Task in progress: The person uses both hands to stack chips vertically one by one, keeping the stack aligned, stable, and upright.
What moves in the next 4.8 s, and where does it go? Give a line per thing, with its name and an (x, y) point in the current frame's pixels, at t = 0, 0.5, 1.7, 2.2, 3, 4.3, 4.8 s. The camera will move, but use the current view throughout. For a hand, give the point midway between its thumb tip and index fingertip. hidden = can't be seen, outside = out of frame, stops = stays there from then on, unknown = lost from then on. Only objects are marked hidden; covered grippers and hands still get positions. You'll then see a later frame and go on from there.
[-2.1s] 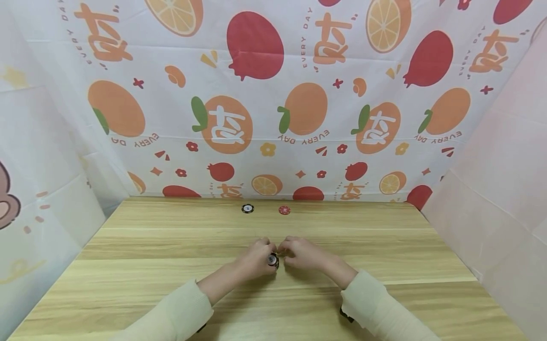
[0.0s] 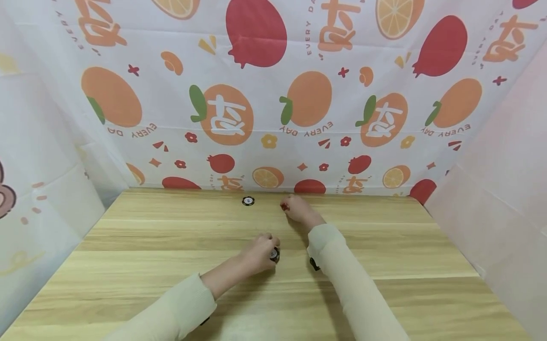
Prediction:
red poker chip: (285, 206) (285, 206) (284, 220) (282, 231) (271, 252) stops
left hand: (261, 257) (259, 258) (257, 256) (255, 256) (238, 251) (240, 204) (239, 211)
right hand: (268, 208) (270, 212) (265, 223) (263, 236) (252, 256) stops

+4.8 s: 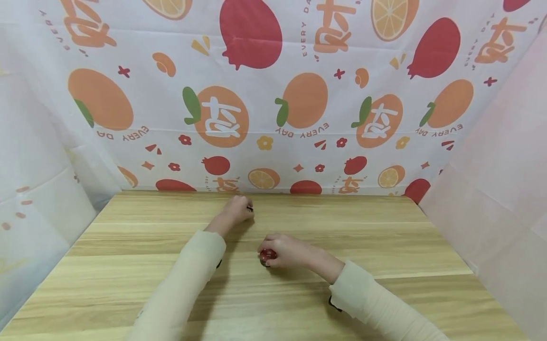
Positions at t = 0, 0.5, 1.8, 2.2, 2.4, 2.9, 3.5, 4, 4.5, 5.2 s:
black and white poker chip: (250, 209) (255, 225) (270, 254) (270, 255) (270, 257) (270, 256) (270, 256) (269, 256) (269, 256) (272, 252)
left hand: (235, 214) (244, 227) (261, 256) (258, 258) (256, 260) (255, 259) (249, 263) (248, 264) (246, 267) (250, 262)

